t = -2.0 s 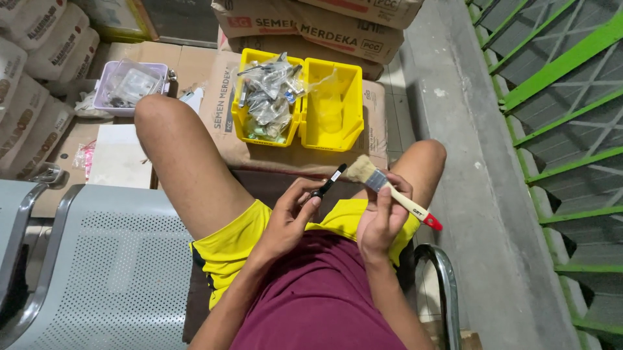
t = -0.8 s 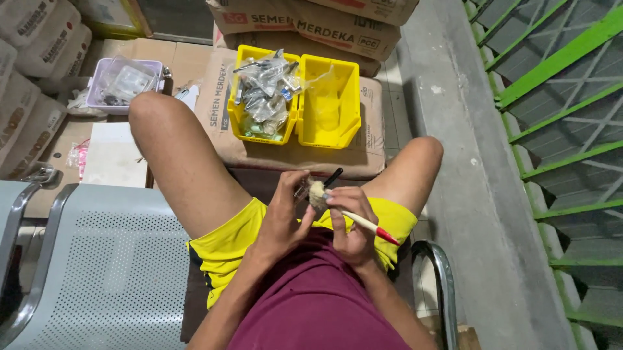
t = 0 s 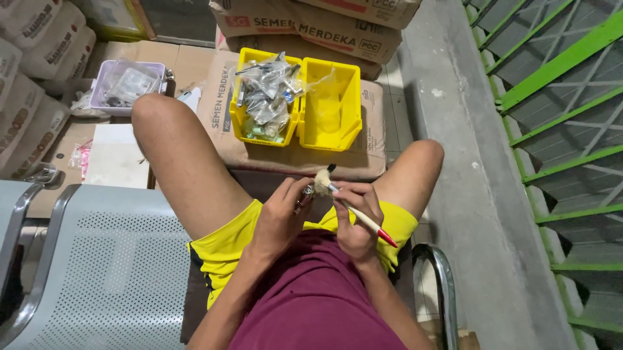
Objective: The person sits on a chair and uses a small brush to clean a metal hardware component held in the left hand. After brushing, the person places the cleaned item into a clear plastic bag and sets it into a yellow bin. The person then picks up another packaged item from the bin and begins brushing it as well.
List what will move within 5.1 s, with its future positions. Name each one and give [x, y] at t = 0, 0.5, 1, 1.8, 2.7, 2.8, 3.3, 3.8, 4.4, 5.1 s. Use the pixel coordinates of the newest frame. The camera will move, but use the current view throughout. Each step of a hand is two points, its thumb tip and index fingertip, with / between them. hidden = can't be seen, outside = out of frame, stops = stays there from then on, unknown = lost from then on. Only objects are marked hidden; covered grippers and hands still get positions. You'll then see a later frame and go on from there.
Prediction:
small paintbrush with red-tipped handle: [354, 210] [351, 208] [359, 207] [352, 207] [375, 197] [374, 195] [351, 192] [300, 202] stops
metal tap with black lever: [311, 189] [319, 189] [322, 189] [318, 189] [294, 176] [298, 176] [294, 178] [291, 179] [291, 179] [273, 187]
clear plastic bag: [322, 99] [322, 99] [322, 99] [322, 99] [322, 99] [322, 99] [322, 99] [322, 99] [322, 99] [313, 164]
left hand: [309, 198]/[313, 182] [309, 199]/[319, 187] [304, 201]/[320, 186] [302, 202]/[316, 185] [289, 183]/[286, 168] [291, 185]/[290, 169] [292, 183]/[293, 172] [287, 181]/[286, 177] [290, 185]/[289, 174] [294, 191]/[284, 170]
right hand: [336, 196]/[332, 192] [335, 197]/[328, 194] [339, 197]/[334, 196] [335, 196]/[328, 195] [375, 187]/[365, 190] [373, 185]/[361, 190] [351, 185]/[331, 182] [312, 191]/[307, 181] [315, 138]/[315, 131] [343, 186]/[350, 182]

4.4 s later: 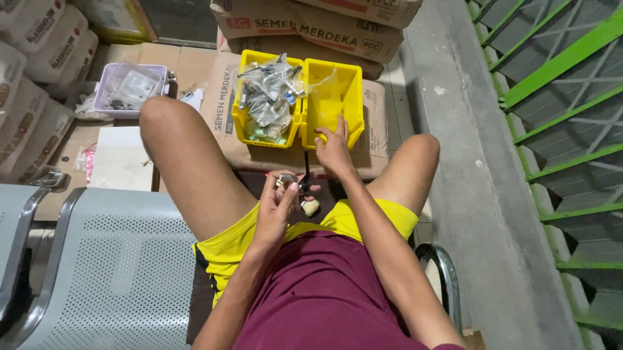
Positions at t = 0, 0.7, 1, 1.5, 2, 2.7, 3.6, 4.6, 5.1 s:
metal tap with black lever: [294, 181] [276, 188] [283, 191] [289, 199] [290, 200] [265, 202] [278, 205] [311, 204] [316, 201]
clear plastic bag: [324, 96] [318, 166] [320, 175] [321, 169] [323, 173] [317, 179] [312, 191] [314, 157] [318, 152]
left hand: [293, 186]/[292, 176] [297, 193]/[287, 172] [302, 194]/[292, 167] [316, 203]/[296, 156] [313, 206]/[297, 166] [280, 221]/[292, 177] [287, 217]/[300, 175] [325, 216]/[308, 159] [322, 213]/[318, 166]
right hand: [317, 139]/[317, 132] [345, 188]/[352, 183] [350, 194]/[357, 185] [368, 186]/[358, 183] [388, 197]/[347, 160] [375, 194]/[340, 173] [357, 206]/[338, 177] [305, 218]/[307, 197] [316, 205]/[313, 196]

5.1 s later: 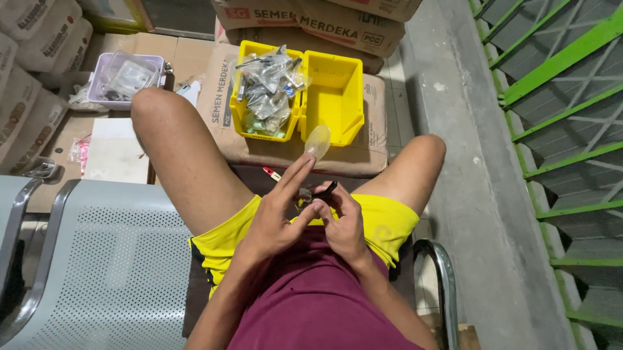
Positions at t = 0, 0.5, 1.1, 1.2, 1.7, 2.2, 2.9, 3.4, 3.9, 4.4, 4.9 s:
metal tap with black lever: [314, 195] [349, 182] [327, 185] [327, 187] [328, 182] [312, 182] [303, 185] [305, 186] [308, 194] [311, 191] [309, 183]
clear plastic bag: [316, 145] [272, 158] [267, 172] [268, 172] [290, 179] [305, 181] [306, 184] [308, 186] [314, 192] [321, 189] [311, 180]
left hand: [320, 207]/[317, 160] [259, 169]/[266, 155] [236, 172]/[224, 150] [242, 170]/[231, 148] [281, 178]/[260, 135] [308, 189]/[302, 169] [313, 196]/[304, 183] [314, 195]/[305, 181] [319, 202]/[310, 182] [319, 207]/[309, 187] [308, 189]/[300, 169]
right hand: [314, 199]/[311, 191] [359, 180]/[352, 166] [327, 189]/[327, 171] [325, 192]/[325, 173] [329, 193]/[335, 175] [333, 198]/[331, 180] [320, 211]/[323, 194] [331, 202]/[339, 174] [348, 187]/[345, 179] [360, 187]/[357, 183] [347, 194]/[346, 189]

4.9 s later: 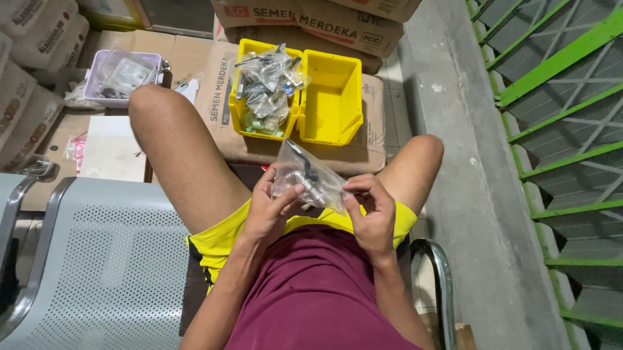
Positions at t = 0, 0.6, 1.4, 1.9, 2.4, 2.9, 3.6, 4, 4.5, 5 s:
metal tap with black lever: [307, 182] [300, 185] [295, 189] [292, 184] [294, 184] [290, 185] [290, 183] [298, 183] [324, 135] [329, 113]
clear plastic bag: [309, 179] [300, 183] [293, 189] [290, 185] [292, 185] [288, 186] [288, 184] [297, 184] [321, 134] [327, 110]
left hand: [306, 187]/[297, 167] [308, 194]/[296, 167] [313, 202]/[302, 177] [310, 194]/[298, 172] [314, 193]/[300, 173] [311, 194]/[299, 175] [307, 191]/[297, 174] [313, 197]/[306, 176] [290, 185]/[286, 167] [291, 187]/[289, 168]
right hand: [345, 193]/[343, 188] [329, 196]/[332, 192] [328, 199]/[332, 192] [322, 197]/[324, 185] [326, 191]/[326, 182] [325, 191]/[322, 183] [317, 193]/[319, 181] [324, 186]/[340, 161] [332, 148]/[338, 140] [321, 125]/[339, 115]

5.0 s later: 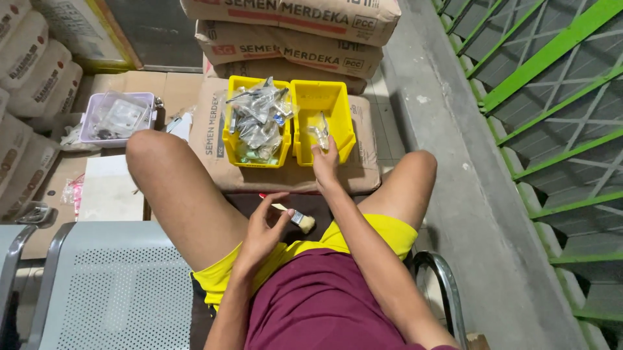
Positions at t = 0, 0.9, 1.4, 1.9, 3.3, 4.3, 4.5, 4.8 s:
metal tap with black lever: [321, 135] [320, 128] [312, 142] [312, 149] [318, 125] [335, 140] stops
clear plastic bag: [319, 132] [321, 123] [311, 145] [312, 153] hidden [333, 140] stops
bagged metal tap with red dot: hidden hidden hidden hidden hidden [306, 179] [306, 204] [311, 219]
left hand: [290, 214]/[287, 195] [294, 215]/[291, 197] [297, 216]/[294, 199] [296, 216]/[294, 198] [289, 204]/[287, 191] [295, 188]/[298, 176] [297, 215]/[298, 198] [310, 222]/[313, 204]
right hand: [315, 147]/[332, 136] [309, 147]/[310, 128] [316, 152]/[311, 146] [319, 153]/[310, 138] [314, 131]/[314, 125] [335, 186]/[330, 167] [331, 201]/[327, 192] [323, 209]/[322, 199]

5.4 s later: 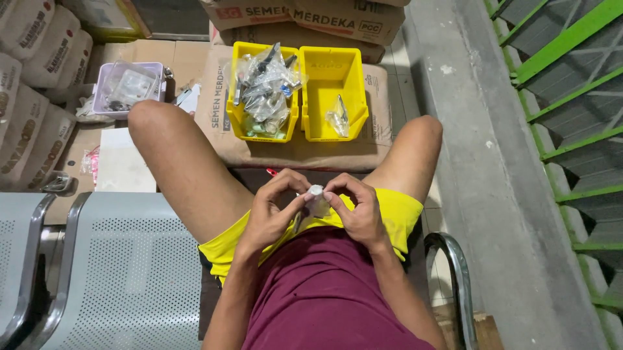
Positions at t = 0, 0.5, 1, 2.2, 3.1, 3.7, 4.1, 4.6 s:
bagged metal tap with red dot: [311, 202] [309, 194] [312, 191] [310, 176] [305, 186] [298, 182] stops
left hand: [311, 196]/[305, 199] [292, 182]/[284, 182] [290, 181]/[291, 178] [286, 180]/[285, 176] [300, 199]/[292, 181] [295, 186]/[287, 171] stops
right hand: [327, 194]/[325, 194] [332, 191]/[333, 192] [333, 185]/[329, 184] [353, 173]/[348, 168] [337, 182]/[331, 165] [316, 197]/[315, 182] [316, 197]/[320, 177] [325, 194]/[324, 182]

